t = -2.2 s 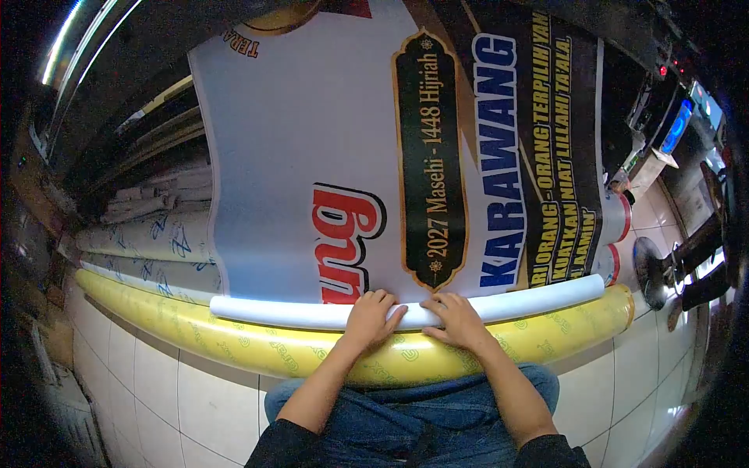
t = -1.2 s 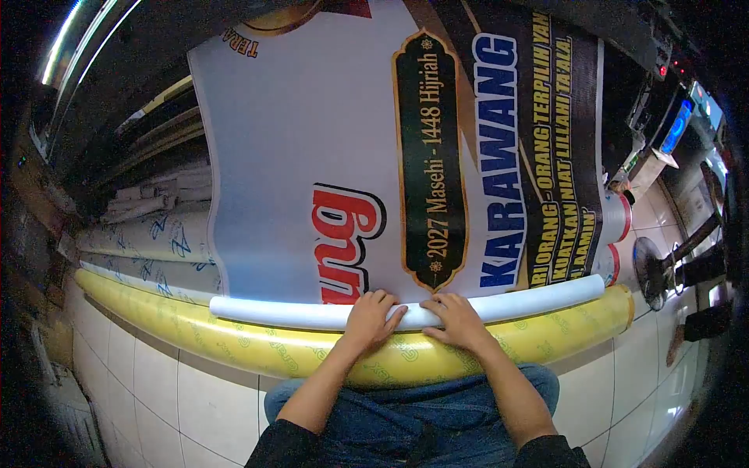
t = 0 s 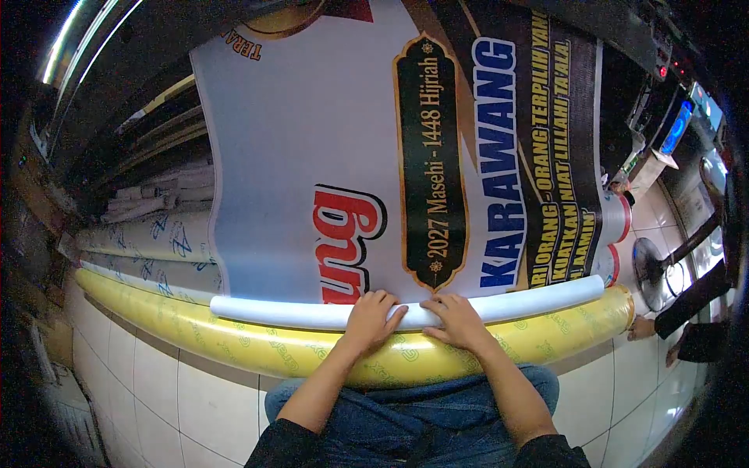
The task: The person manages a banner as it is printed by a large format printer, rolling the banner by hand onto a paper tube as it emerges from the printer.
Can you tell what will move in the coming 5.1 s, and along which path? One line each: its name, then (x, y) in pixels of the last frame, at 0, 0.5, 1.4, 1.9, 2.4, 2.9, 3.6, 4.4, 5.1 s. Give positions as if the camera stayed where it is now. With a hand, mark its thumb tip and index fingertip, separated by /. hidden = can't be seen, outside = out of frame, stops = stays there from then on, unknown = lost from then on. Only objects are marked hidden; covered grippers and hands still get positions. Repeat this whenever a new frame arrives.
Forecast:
left hand: (404, 310)/(395, 304) (405, 310)/(395, 303) (404, 310)/(395, 303) (404, 309)/(394, 303) (404, 309)/(395, 302) (405, 309)/(395, 302) (404, 309)/(395, 302) (405, 309)/(394, 303) (407, 327)/(398, 301)

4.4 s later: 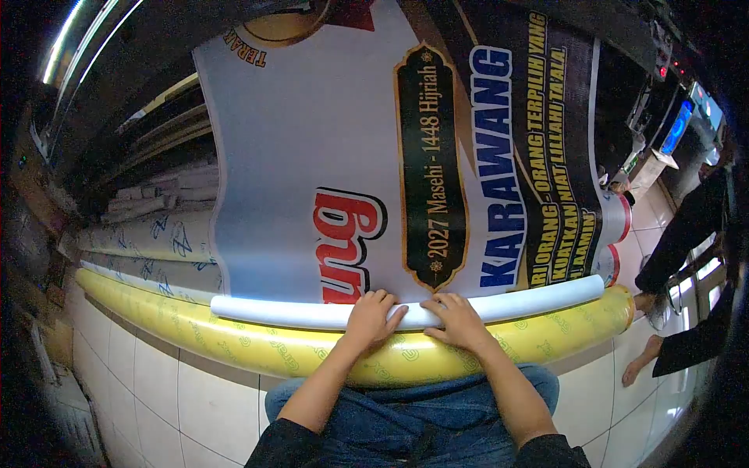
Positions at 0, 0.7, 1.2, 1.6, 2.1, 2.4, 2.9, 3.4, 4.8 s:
printed banner rolled on a paper tube: (413, 316) (412, 316) (411, 315) (413, 309) (412, 309) (413, 305) (413, 302) (414, 300) (415, 287)
left hand: (405, 309)/(394, 303) (407, 327)/(398, 301) (358, 333)/(360, 305) (360, 322)/(360, 298) (356, 327)/(356, 300) (359, 317)/(356, 297) (360, 323)/(364, 290) (361, 313)/(358, 292) (369, 303)/(368, 277)
right hand: (428, 332)/(424, 305) (428, 332)/(424, 304) (475, 323)/(468, 299) (475, 316)/(468, 296) (478, 315)/(473, 294) (477, 312)/(472, 294) (473, 312)/(467, 284) (472, 305)/(467, 288) (465, 293)/(460, 277)

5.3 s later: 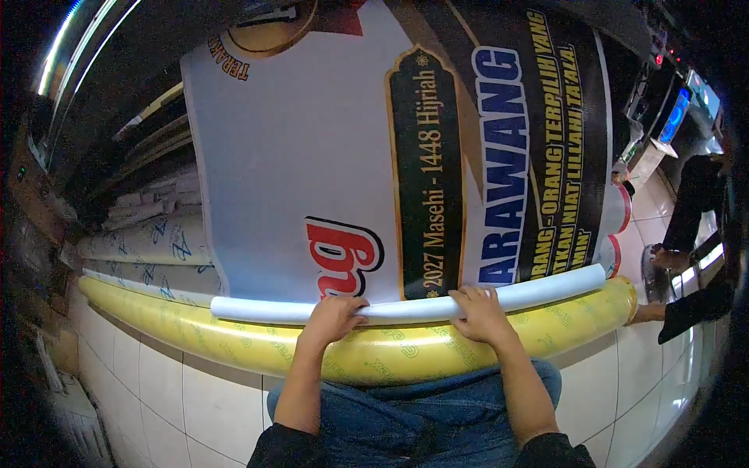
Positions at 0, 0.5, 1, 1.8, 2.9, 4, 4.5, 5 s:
left hand: (366, 322)/(365, 303) (394, 321)/(387, 304) (397, 305)/(391, 300) stops
right hand: (456, 318)/(453, 293) (443, 327)/(439, 297) (443, 325)/(437, 293) (436, 329)/(436, 297) stops

